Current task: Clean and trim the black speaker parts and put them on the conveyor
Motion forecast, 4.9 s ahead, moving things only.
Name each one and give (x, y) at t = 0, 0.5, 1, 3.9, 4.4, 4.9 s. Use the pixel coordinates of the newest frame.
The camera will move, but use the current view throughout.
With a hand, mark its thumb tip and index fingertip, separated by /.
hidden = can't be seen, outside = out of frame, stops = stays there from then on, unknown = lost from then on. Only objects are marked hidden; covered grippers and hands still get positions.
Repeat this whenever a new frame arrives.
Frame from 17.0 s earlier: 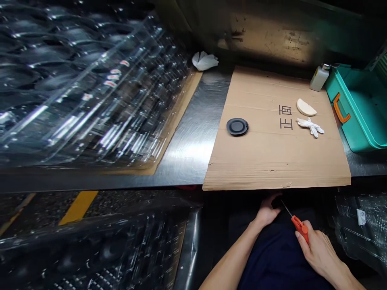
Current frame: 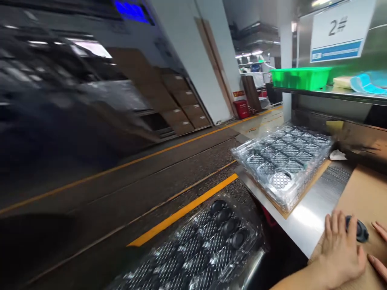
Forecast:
left hand: (367, 253)/(355, 217) (349, 242)/(355, 223) (356, 248)/(357, 230) outside outside outside

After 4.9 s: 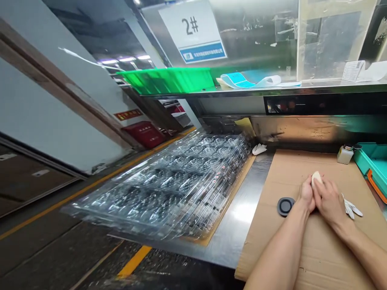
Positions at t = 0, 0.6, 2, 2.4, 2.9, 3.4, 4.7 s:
black oval speaker part: (314, 182) (315, 181) (315, 187) (312, 181) (313, 184) (320, 189) (325, 198)
cream half-round sponge: (317, 178) (326, 180) (321, 182) (344, 178) (334, 192) stops
white wiping cloth: (351, 209) (351, 209) (351, 209) (351, 209) (351, 209) (335, 190) hidden
left hand: (311, 174)/(320, 173) (310, 175)/(318, 174) (312, 177)/(323, 178) (304, 172)/(317, 176) (304, 173)/(322, 179) (313, 172)/(327, 182) (323, 179)/(333, 197)
right hand: (318, 183)/(316, 176) (321, 187)/(323, 174) (320, 180)/(320, 178) (343, 174)/(342, 172) (346, 181)/(350, 184) (331, 182)/(328, 182) (328, 189)/(326, 194)

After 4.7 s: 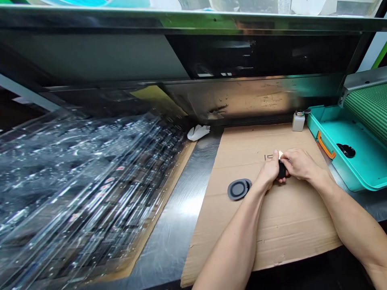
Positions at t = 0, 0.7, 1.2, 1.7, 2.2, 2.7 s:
black oval speaker part: (281, 169) (281, 171) (283, 170) (270, 160) (270, 159) (270, 153)
cream half-round sponge: (281, 154) (281, 154) (281, 154) (281, 154) (281, 154) (267, 158)
white wiping cloth: hidden (298, 178) (292, 170) (300, 167) (305, 170) (305, 170)
left hand: (278, 150)/(289, 166) (281, 150)/(291, 166) (281, 150)/(291, 167) (265, 153)/(280, 156) (264, 153)/(279, 154) (260, 148)/(271, 145)
right hand: (283, 159)/(283, 164) (287, 162)/(286, 168) (283, 160)/(284, 166) (290, 149)/(287, 153) (292, 156)/(292, 153) (271, 162)/(268, 155)

